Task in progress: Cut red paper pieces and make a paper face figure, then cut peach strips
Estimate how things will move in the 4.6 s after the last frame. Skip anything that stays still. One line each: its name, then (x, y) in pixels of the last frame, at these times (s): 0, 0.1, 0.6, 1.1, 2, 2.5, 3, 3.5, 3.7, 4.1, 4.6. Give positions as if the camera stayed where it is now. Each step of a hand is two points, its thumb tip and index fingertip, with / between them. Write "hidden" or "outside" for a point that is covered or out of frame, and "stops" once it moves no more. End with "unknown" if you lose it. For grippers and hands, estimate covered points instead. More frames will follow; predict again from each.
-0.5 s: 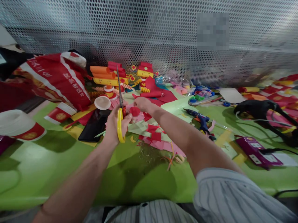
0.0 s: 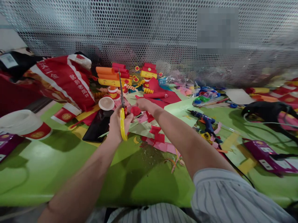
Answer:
scissors with yellow and red handles: (123, 105) (124, 106) (121, 105) (120, 105) (140, 117) (138, 116) (137, 116) (137, 116) stops
round red paper cutout: (135, 111) (136, 111) (135, 110) (133, 109) (151, 120) (151, 120) (150, 121) (152, 120) stops
left hand: (136, 114)/(130, 105) (137, 113)/(131, 105) (134, 113)/(129, 106) (132, 113)/(127, 105) (152, 126)/(148, 115) (151, 125)/(147, 114) (151, 122)/(146, 112) (152, 124)/(147, 112) (152, 125)/(148, 113) (151, 125)/(147, 115) (153, 125)/(148, 115)

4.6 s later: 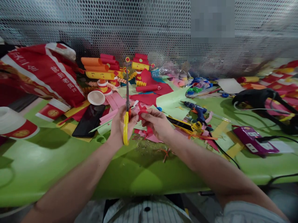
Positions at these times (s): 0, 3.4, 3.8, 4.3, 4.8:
scissors with yellow and red handles: (128, 108) (147, 122) (147, 121) stops
round red paper cutout: (142, 112) (167, 113) (167, 113) (168, 112) (170, 111)
left hand: (142, 117)/(137, 107) (142, 133)/(145, 115) (140, 131)/(143, 114) (139, 129)/(143, 114) (137, 129)/(141, 113)
right hand: (140, 114)/(143, 116) (167, 113)/(166, 114) stops

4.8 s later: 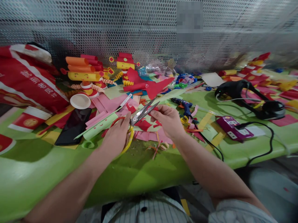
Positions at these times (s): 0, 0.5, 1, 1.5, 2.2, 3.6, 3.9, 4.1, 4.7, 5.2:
scissors with yellow and red handles: (133, 121) (133, 120) (134, 121) (133, 121) (134, 122) (134, 122) (128, 118) (128, 118) (124, 116) (120, 114)
round red paper cutout: (153, 110) (154, 109) (154, 110) (155, 109) (154, 113) (157, 114) (150, 118) (140, 123) (139, 122) (138, 121)
left hand: (125, 131)/(129, 114) (123, 131)/(129, 115) (122, 132)/(130, 116) (123, 132)/(131, 116) (123, 132)/(133, 114) (122, 132)/(131, 117) (133, 124)/(133, 119) (140, 127)/(135, 117) (138, 125)/(132, 114) (136, 123)/(129, 113)
right hand: (149, 112)/(151, 112) (151, 113)/(151, 113) (152, 113)/(153, 113) (151, 113)/(152, 112) (151, 118)/(150, 117) (155, 118)/(153, 118) (148, 122)/(149, 122) (142, 130)/(142, 131) (138, 126)/(139, 125) (138, 122)/(141, 126)

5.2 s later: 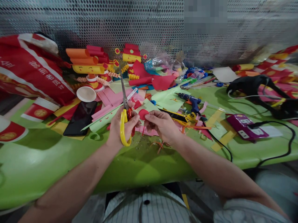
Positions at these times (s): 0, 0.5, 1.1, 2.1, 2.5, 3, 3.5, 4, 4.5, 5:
scissors with yellow and red handles: (126, 107) (126, 107) (126, 108) (130, 111) (135, 113) (139, 115) stops
round red paper cutout: (143, 115) (142, 115) (143, 115) (143, 115) (159, 104) (158, 104) (156, 107) (156, 107) (156, 107) (159, 106)
left hand: (141, 116)/(135, 106) (142, 116)/(135, 107) (142, 116)/(137, 109) (144, 119)/(140, 109) (140, 116)/(138, 120) (137, 128)/(141, 111) (134, 128)/(139, 106) (132, 126)/(137, 108) (131, 125)/(136, 108) (129, 124)/(136, 107)
right hand: (144, 115)/(146, 120) (147, 113)/(146, 119) (143, 118)/(145, 121) (144, 116)/(145, 119) (158, 102)/(158, 106) (158, 103)/(157, 106) (155, 106)/(154, 109) (154, 107)/(153, 110) (154, 107)/(153, 110) (156, 107)/(156, 112)

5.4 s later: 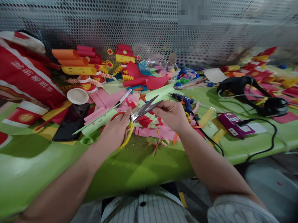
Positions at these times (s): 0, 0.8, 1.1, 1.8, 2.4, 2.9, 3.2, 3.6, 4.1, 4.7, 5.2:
scissors with yellow and red handles: (133, 118) (132, 117) (132, 117) (124, 114) (125, 111) (121, 110) (121, 110) (123, 112) (122, 111) stops
round red paper cutout: (154, 107) (156, 107) (157, 107) (151, 106) (140, 119) (136, 117) stops
left hand: (122, 127)/(129, 110) (122, 126)/(129, 111) (123, 126)/(128, 111) (120, 124)/(120, 111) (137, 121)/(130, 109) (137, 120)/(127, 110) (139, 120)/(128, 109) (138, 120)/(130, 110) (139, 120)/(129, 111) (138, 119)/(128, 110) (135, 119)/(127, 110)
right hand: (151, 110)/(152, 114) (153, 110)/(153, 114) (153, 110)/(153, 113) (151, 105)/(151, 107) (139, 117)/(139, 119) (140, 115)/(140, 118) (136, 119)/(138, 121) (135, 121)/(138, 124) (137, 119)/(139, 122) (137, 118)/(139, 122) (142, 113)/(138, 119)

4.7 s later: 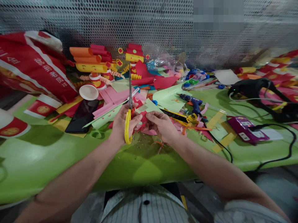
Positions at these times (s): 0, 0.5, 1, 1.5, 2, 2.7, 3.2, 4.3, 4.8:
scissors with yellow and red handles: (130, 107) (129, 106) (132, 107) (132, 114) (132, 118) stops
round red paper cutout: (143, 115) (144, 116) (147, 113) (152, 109) (146, 114) (150, 111) (143, 117) (152, 129) (153, 132)
left hand: (147, 116)/(137, 106) (144, 116)/(136, 106) (143, 117)/(136, 107) (129, 123)/(131, 112) (144, 119)/(143, 122) (141, 113)/(138, 116) (145, 121)/(143, 125) (151, 132)/(147, 139) (153, 135)/(151, 141)
right hand: (146, 115)/(147, 119) (150, 111)/(146, 116) (149, 111)/(149, 116) (155, 105)/(154, 113) (148, 111)/(147, 119) (150, 111)/(151, 113) (144, 117)/(146, 119) (146, 114)/(148, 119) (121, 111)/(123, 112)

